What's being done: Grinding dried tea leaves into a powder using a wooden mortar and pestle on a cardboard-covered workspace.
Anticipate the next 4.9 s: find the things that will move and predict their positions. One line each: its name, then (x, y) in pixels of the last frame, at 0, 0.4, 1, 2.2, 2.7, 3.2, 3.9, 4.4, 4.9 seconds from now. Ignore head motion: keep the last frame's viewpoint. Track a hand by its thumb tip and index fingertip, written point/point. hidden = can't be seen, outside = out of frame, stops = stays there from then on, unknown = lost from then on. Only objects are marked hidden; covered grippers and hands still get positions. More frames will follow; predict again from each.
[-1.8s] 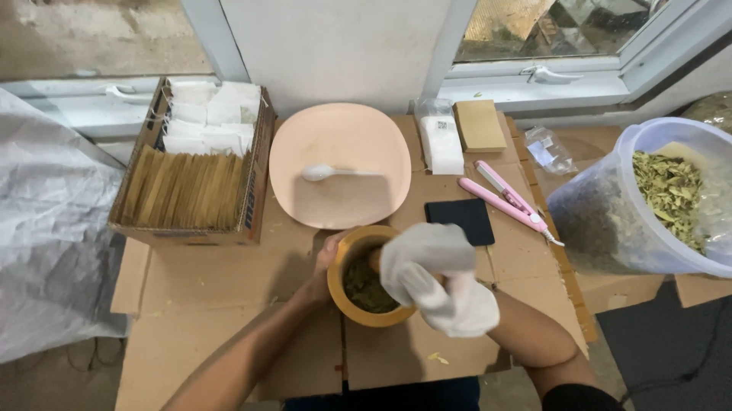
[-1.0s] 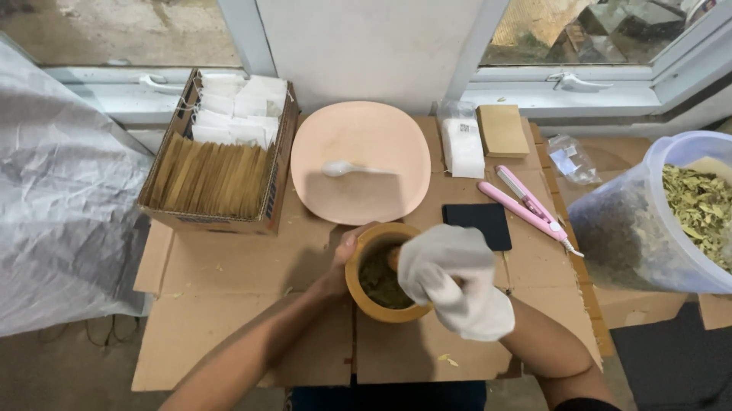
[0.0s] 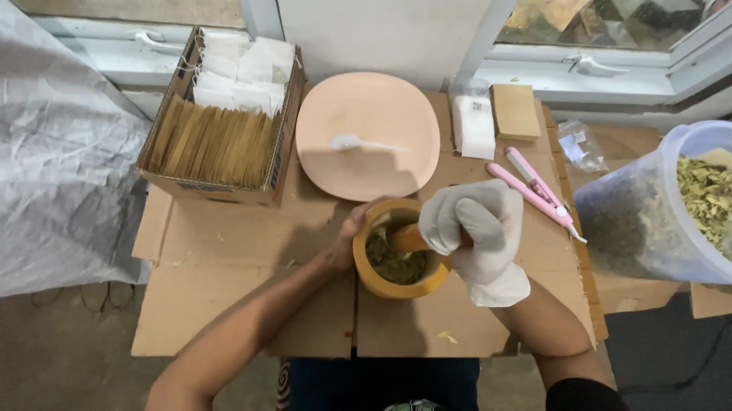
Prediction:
wooden pestle: (428, 236) (409, 243) (411, 247) (446, 256) (409, 262) (418, 261) (443, 260) (422, 251) (428, 244)
right hand: (454, 202)/(453, 249) (418, 203)/(426, 257) (434, 225)/(441, 268) (425, 245)/(430, 288) (375, 265)/(380, 240) (396, 258)/(404, 280) (413, 252)/(416, 277) (412, 180)/(421, 237) (399, 201)/(423, 257)

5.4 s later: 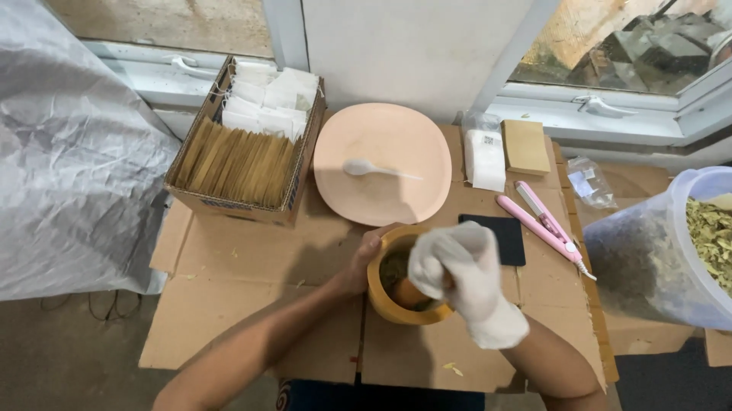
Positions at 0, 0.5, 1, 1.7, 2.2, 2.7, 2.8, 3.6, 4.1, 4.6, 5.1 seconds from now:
wooden pestle: (428, 283) (426, 285) (429, 279) (422, 276) (433, 274) (417, 291) (433, 293) (445, 280) (431, 273) stops
right hand: (431, 237)/(438, 283) (424, 241)/(432, 290) (429, 231)/(433, 278) (434, 231)/(433, 279) (417, 253)/(424, 302) (405, 297)/(413, 325) (407, 279)/(418, 318) (458, 236)/(457, 296) (434, 211)/(421, 269) (424, 212)/(438, 267) (449, 238)/(422, 269)

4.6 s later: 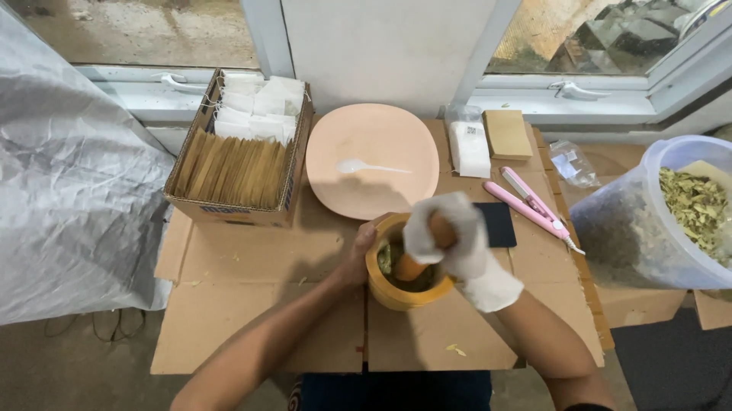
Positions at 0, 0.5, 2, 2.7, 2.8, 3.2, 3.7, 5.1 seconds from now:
wooden mortar: (409, 261) (409, 264) (409, 263) (408, 263) (407, 263) (403, 261) (394, 243) (394, 233)
wooden pestle: (424, 249) (421, 252) (425, 252) (429, 251) (434, 251) (423, 251) (416, 242) (420, 232)
left hand: (370, 222)/(413, 221) (370, 222)/(403, 226) (371, 227)/(413, 222) (371, 223)/(411, 221) (368, 224)/(410, 222) (369, 222)/(407, 221) (355, 214)/(396, 206) (353, 210)/(390, 198)
right hand: (412, 193)/(430, 243) (437, 214)/(415, 248) (431, 204)/(423, 259) (446, 220)/(427, 261) (455, 221)/(433, 262) (438, 222)/(418, 263) (425, 210)/(406, 247) (424, 198)/(423, 238)

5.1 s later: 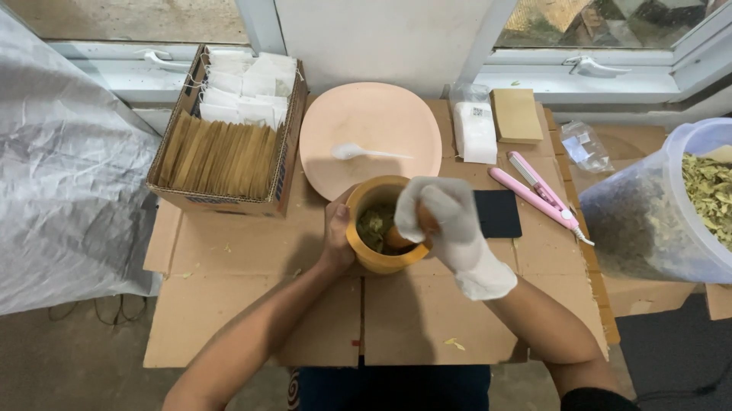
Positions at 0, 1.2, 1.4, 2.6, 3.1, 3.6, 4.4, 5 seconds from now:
wooden mortar: (388, 225) (387, 223) (388, 223) (388, 223) (387, 224) (389, 238) (393, 248) (394, 247)
wooden pestle: (413, 227) (418, 225) (409, 226) (407, 225) (413, 229) (423, 246) (419, 250) (419, 254)
left hand: (343, 200)/(384, 187) (341, 196)/(381, 192) (342, 196)/(381, 193) (343, 199)/(382, 189) (341, 199)/(381, 188) (351, 205)/(389, 198) (357, 200)/(384, 198) (363, 200)/(408, 207)
right hand: (417, 191)/(416, 233) (445, 187)/(413, 229) (422, 191)/(400, 227) (421, 191)/(395, 229) (444, 199)/(406, 240) (462, 215)/(424, 259) (437, 221)/(412, 265) (438, 236)/(411, 268)

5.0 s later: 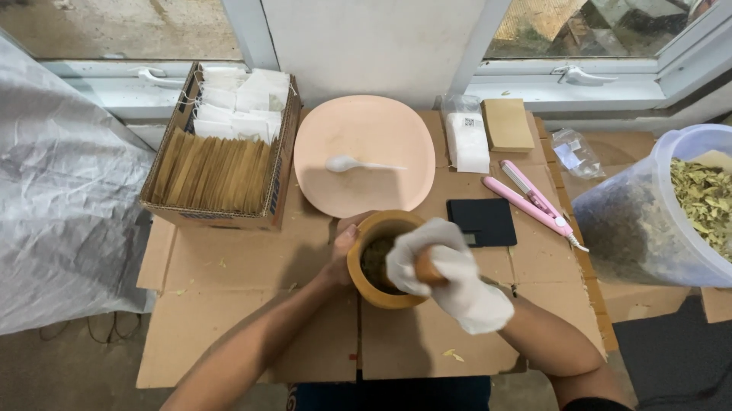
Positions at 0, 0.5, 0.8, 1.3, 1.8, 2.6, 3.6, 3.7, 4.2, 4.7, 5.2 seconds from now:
wooden mortar: (391, 259) (390, 260) (391, 264) (390, 262) (394, 261) (394, 260) (398, 261) (397, 261) (403, 265) stops
wooden pestle: (415, 269) (413, 269) (412, 274) (407, 269) (428, 273) (404, 249) (403, 250) (403, 259) (411, 259) (417, 265) (422, 257)
left hand: (359, 214)/(404, 220) (352, 210)/(379, 206) (353, 231)/(395, 225) (347, 225)/(394, 222) (357, 227)/(402, 219) (349, 224)/(397, 218) (359, 229)/(402, 219) (355, 229)/(399, 221) (364, 231)/(404, 224) stops
right hand: (433, 252)/(408, 283) (433, 251)/(405, 281) (418, 264)/(396, 286) (424, 254)/(397, 279) (438, 232)/(409, 270) (440, 216)/(405, 264) (412, 215)/(414, 264) (413, 219)/(406, 271) (415, 212)/(409, 263) (413, 236)/(412, 280) (421, 232)/(420, 274)

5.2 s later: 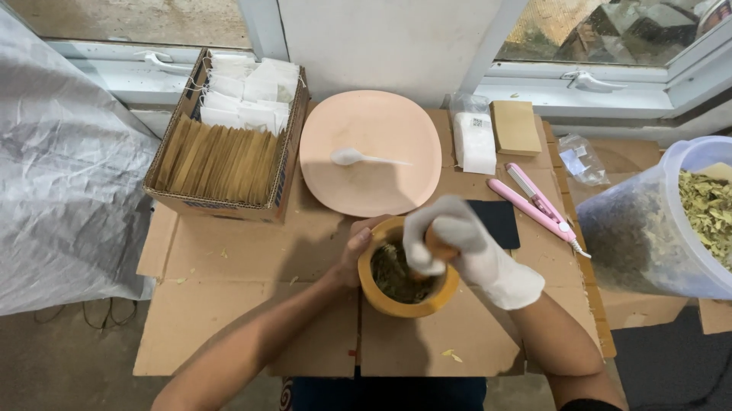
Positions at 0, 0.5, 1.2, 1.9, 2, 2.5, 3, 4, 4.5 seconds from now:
wooden pestle: (431, 256) (425, 258) (432, 258) (427, 279) (430, 271) (422, 270) (414, 270) (427, 270) (418, 252)
right hand: (432, 231)/(427, 272) (415, 221)/(409, 256) (433, 225)/(438, 269) (411, 258)/(422, 298) (416, 237)/(418, 287) (399, 255)/(404, 289) (416, 246)/(425, 283) (409, 253)/(417, 286) (404, 229)/(420, 267)

